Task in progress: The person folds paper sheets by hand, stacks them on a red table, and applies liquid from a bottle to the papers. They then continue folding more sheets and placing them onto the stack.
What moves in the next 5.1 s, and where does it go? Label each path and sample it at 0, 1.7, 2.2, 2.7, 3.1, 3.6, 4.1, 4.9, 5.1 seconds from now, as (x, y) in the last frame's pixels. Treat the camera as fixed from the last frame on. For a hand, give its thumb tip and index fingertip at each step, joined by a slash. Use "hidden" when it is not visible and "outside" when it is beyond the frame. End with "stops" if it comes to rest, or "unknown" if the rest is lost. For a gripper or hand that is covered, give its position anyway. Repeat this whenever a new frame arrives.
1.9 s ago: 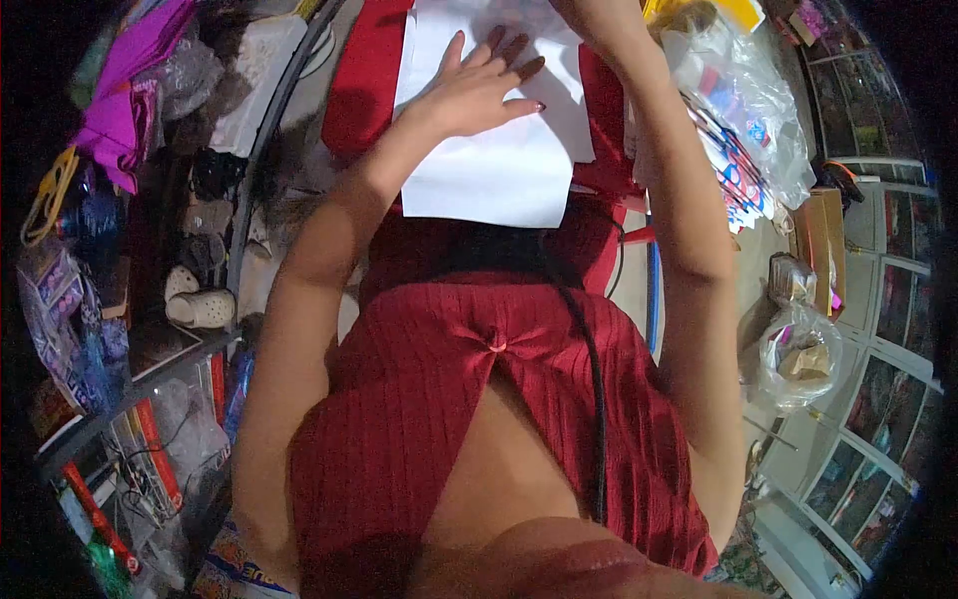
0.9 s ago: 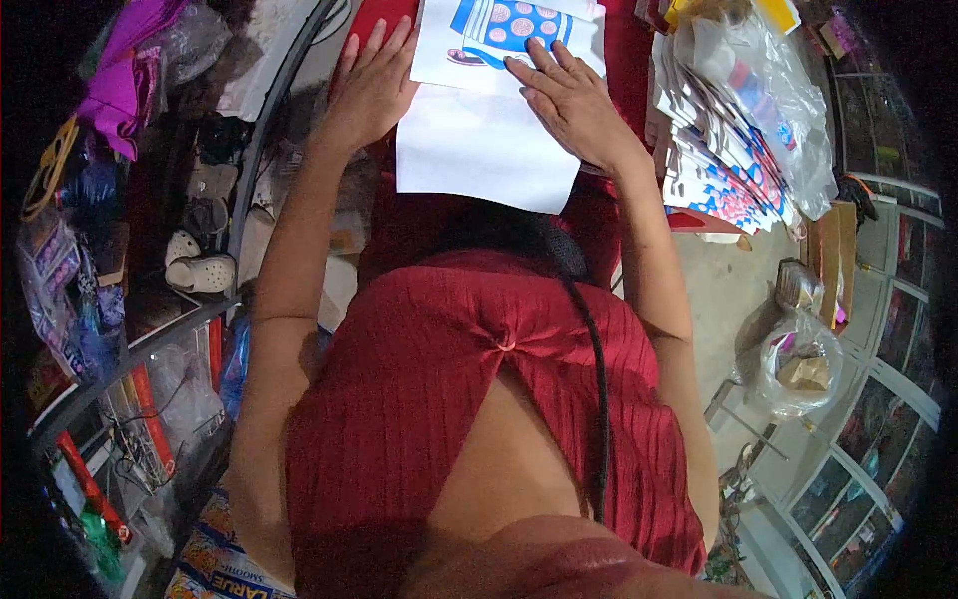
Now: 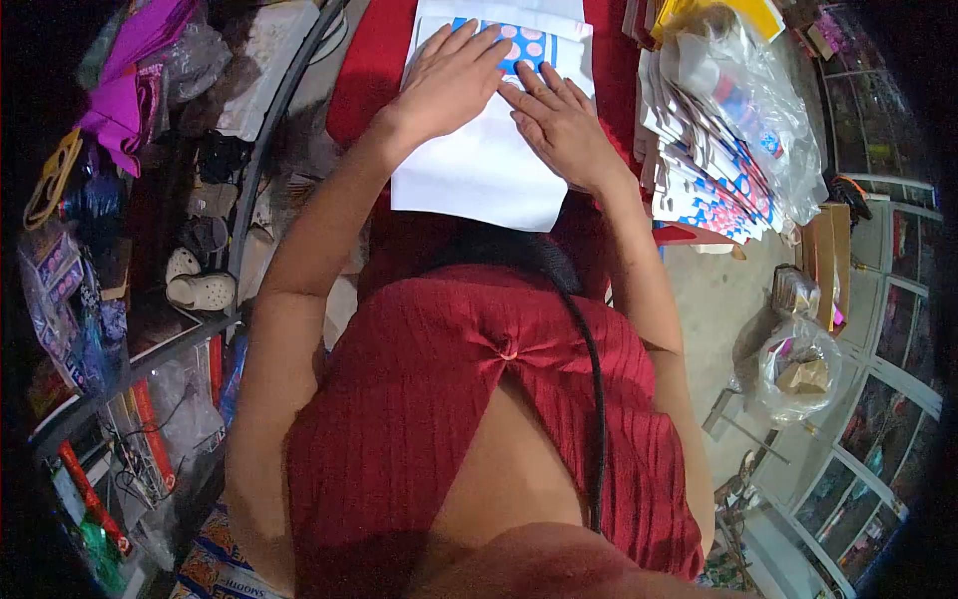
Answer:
white paper sheet printed with a blue and pink figure: (488, 120) (493, 126) (488, 79) (497, 77) (494, 77) (500, 77) (497, 79) (498, 89) (498, 94)
left hand: (494, 69)/(505, 40) (485, 90)/(489, 41) (460, 81)/(474, 33) (445, 96)/(461, 45) (405, 55)/(402, 30) (511, 114)/(522, 81) (505, 112)/(520, 80) (460, 118)/(460, 73) (437, 106)/(437, 65)
right hand: (518, 116)/(501, 84) (556, 226)/(546, 203) (554, 52)/(570, 51) (562, 45)/(576, 47) (559, 50)/(574, 51) (565, 51)/(579, 51) (564, 51)/(580, 48) (568, 89)/(571, 58) (565, 84)/(571, 60)

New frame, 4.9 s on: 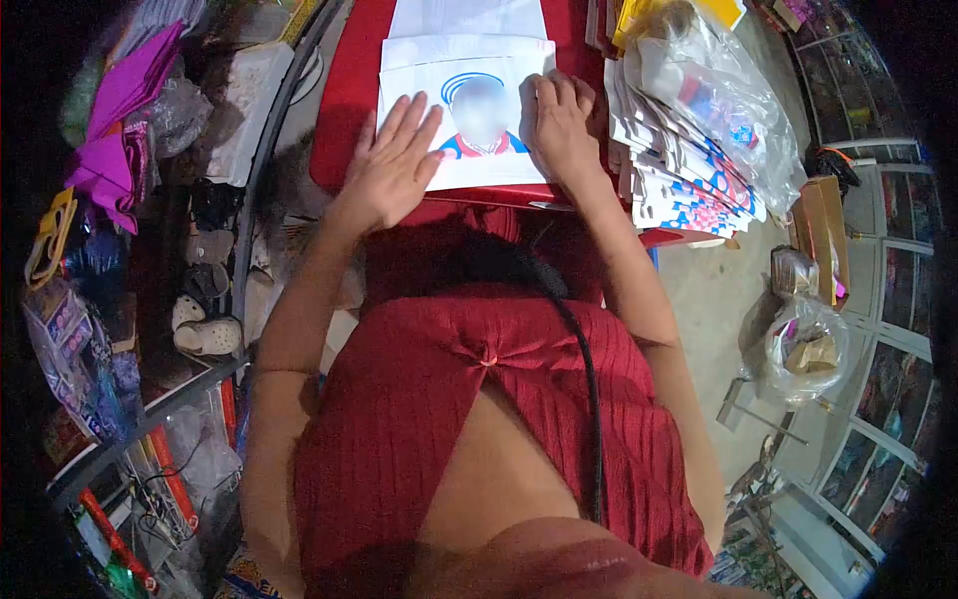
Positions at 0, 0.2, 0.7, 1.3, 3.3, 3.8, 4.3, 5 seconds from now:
white paper sheet printed with a blue and pink figure: (470, 120) (471, 125) (469, 124) (589, 157) hidden (686, 103) hidden hidden
left hand: (437, 154)/(432, 108) (413, 144)/(409, 103) (428, 79)/(418, 63) (505, 38)/(521, 29) unknown
right hand: (538, 110)/(537, 79) (534, 106)/(538, 81) (530, 100)/(540, 74) (680, 196)/(689, 151) unknown

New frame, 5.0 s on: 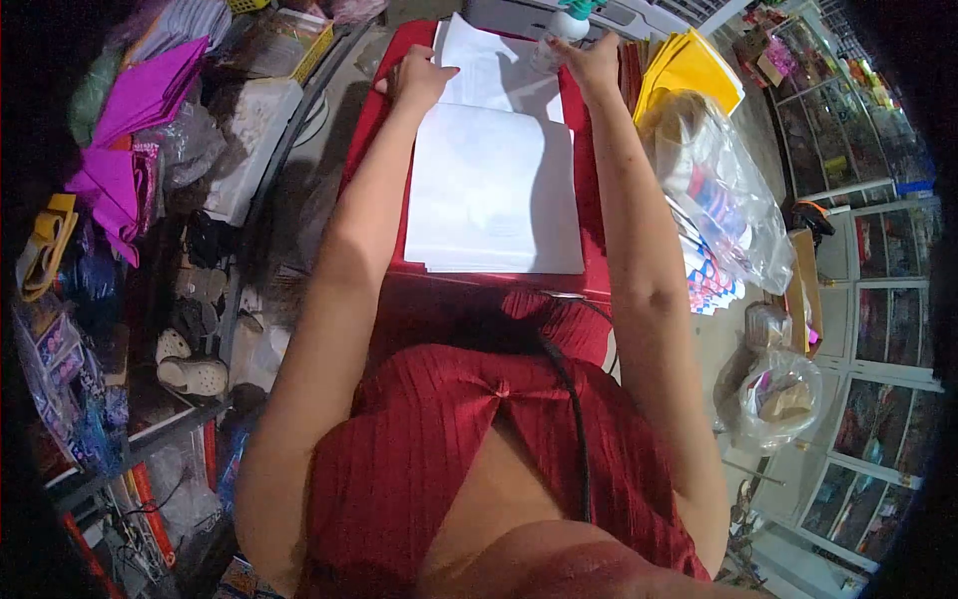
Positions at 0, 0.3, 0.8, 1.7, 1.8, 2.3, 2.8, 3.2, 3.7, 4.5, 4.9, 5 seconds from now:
white paper sheet printed with a blue and pink figure: (494, 142) (495, 139) (476, 138) (492, 194) (498, 198) (489, 224) (485, 225) (484, 227) (491, 244) (491, 226) stops
left hand: (454, 70)/(429, 54) (442, 65)/(431, 63) (397, 67)/(387, 67) (508, 206)/(518, 172) (508, 214)/(515, 176) (507, 233)/(510, 198) (418, 219)/(425, 171) (417, 213)/(418, 169) (498, 236)/(504, 213) (493, 227)/(493, 186) stops
right hand: (551, 40)/(599, 33) (545, 32)/(580, 21) (558, 29)/(611, 22) (523, 64)/(528, 54) (534, 67)/(541, 62) (536, 231)/(518, 204) (533, 243)/(519, 216) (533, 253)/(521, 225) (542, 249)/(539, 234) (542, 242)/(534, 217) (545, 251)/(546, 224) (545, 249)/(546, 221)

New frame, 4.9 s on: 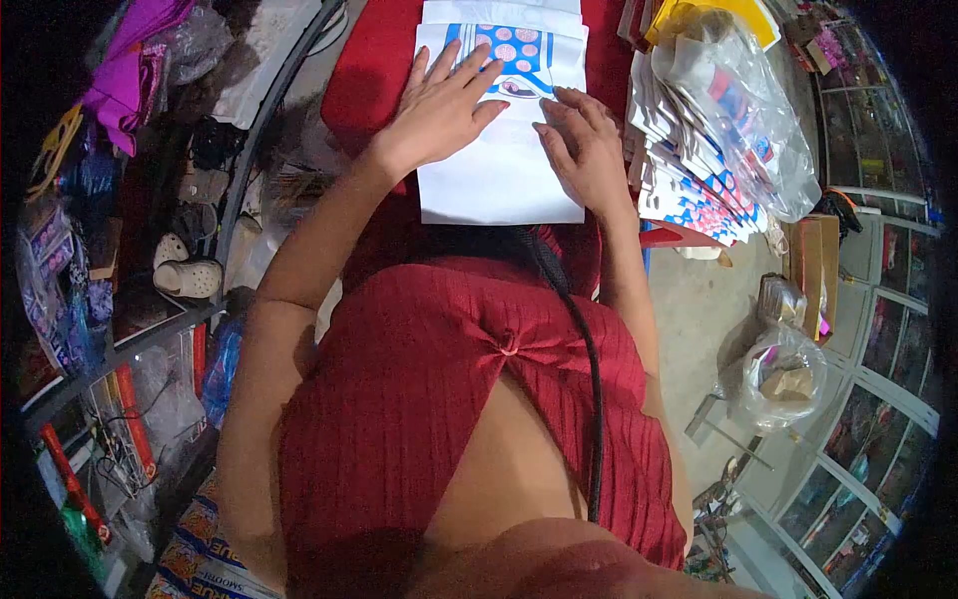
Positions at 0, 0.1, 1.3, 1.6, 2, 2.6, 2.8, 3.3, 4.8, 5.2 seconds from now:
white paper sheet printed with a blue and pink figure: (501, 120) (501, 122) (500, 115) (503, 114) (500, 110) (496, 109) (505, 110) (508, 120) (497, 88) (497, 88)
left hand: (495, 104)/(495, 61) (496, 105)/(493, 61) (505, 102)/(501, 60) (508, 102)/(505, 59) (494, 101)/(489, 70) (485, 80)/(482, 34) (491, 100)/(481, 35) unknown
right hand: (547, 130)/(550, 104) (548, 129)/(552, 102) (540, 62)/(553, 31) (539, 56)/(551, 27) (485, 68)/(487, 34) (518, 64)/(531, 32) (544, 80)/(582, 52) (595, 218)/(584, 186) (554, 48)/(572, 49) (554, 46)/(573, 49)

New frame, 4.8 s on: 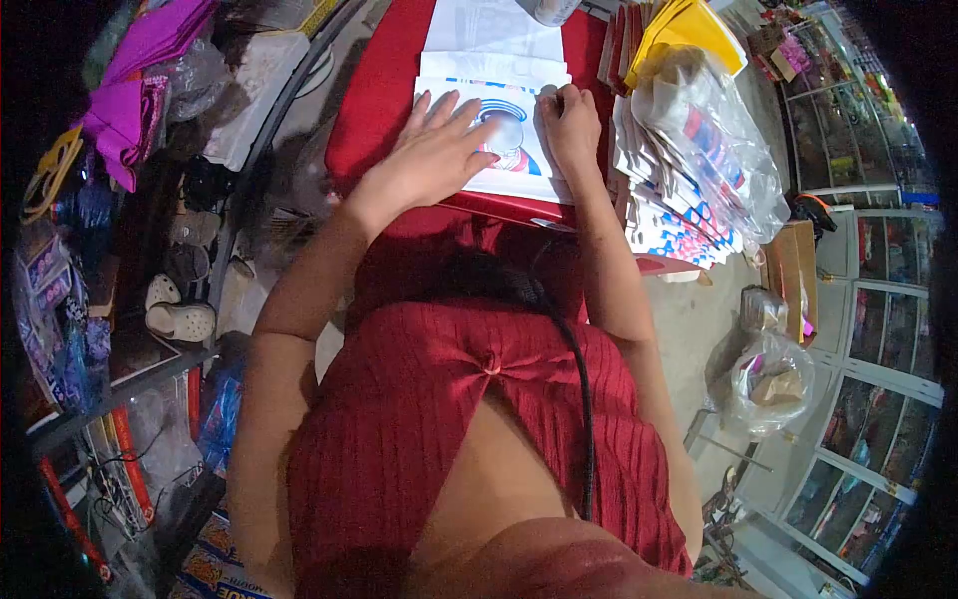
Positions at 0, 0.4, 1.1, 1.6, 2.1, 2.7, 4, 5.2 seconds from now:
white paper sheet printed with a blue and pink figure: (491, 138) (491, 138) (492, 130) (495, 134) (492, 136) (500, 134) (511, 144) (733, 265)
clear plastic bag of printed papers: (707, 138) (707, 138) (707, 138) (707, 138) (707, 138) (707, 138) (707, 138) (724, 116)
right hand: (542, 96)/(557, 97) (542, 94)/(559, 96) (543, 95)/(559, 95) (548, 100)/(567, 90) (548, 115)/(552, 83) (503, 154)/(512, 113) (554, 166)/(551, 140) (785, 170)/(783, 161)

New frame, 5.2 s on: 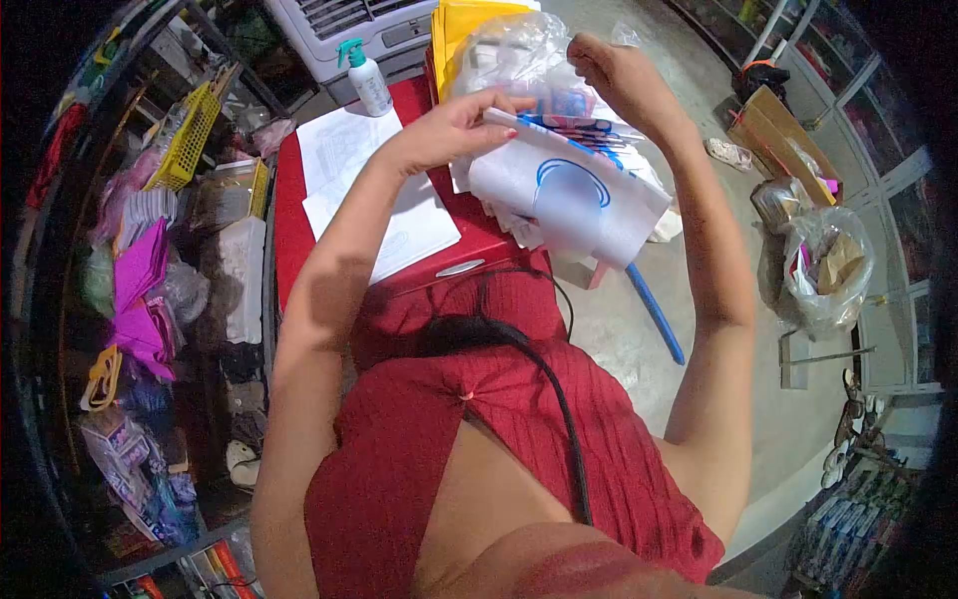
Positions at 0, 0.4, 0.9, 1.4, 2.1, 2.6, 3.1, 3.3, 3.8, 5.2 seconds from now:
white paper sheet printed with a blue and pink figure: (566, 192) (555, 174) (548, 230) (568, 155) (560, 161) (558, 140) (544, 145) (529, 144) hidden hidden
clear plastic bag of printed papers: (531, 67) (530, 80) (527, 88) (517, 73) (529, 79) (537, 65) (538, 75) (526, 94) (535, 95) (535, 95)
left hand: (512, 133)/(529, 115) (516, 129)/(511, 121) (520, 174)/(525, 158) (505, 113)/(502, 113) (500, 128)/(505, 121) (539, 139)/(498, 115) (510, 127)/(461, 119) (482, 126)/(439, 117) (335, 187)/(315, 177) (310, 155)/(310, 162)
right hand: (575, 60)/(574, 54) (575, 53)/(575, 47) (579, 65)/(578, 57) (578, 47)/(582, 46) (571, 20)/(576, 22) outside (579, 21)/(583, 23) (578, 72)/(579, 70) (433, 240)/(426, 229) (358, 95)/(386, 68)

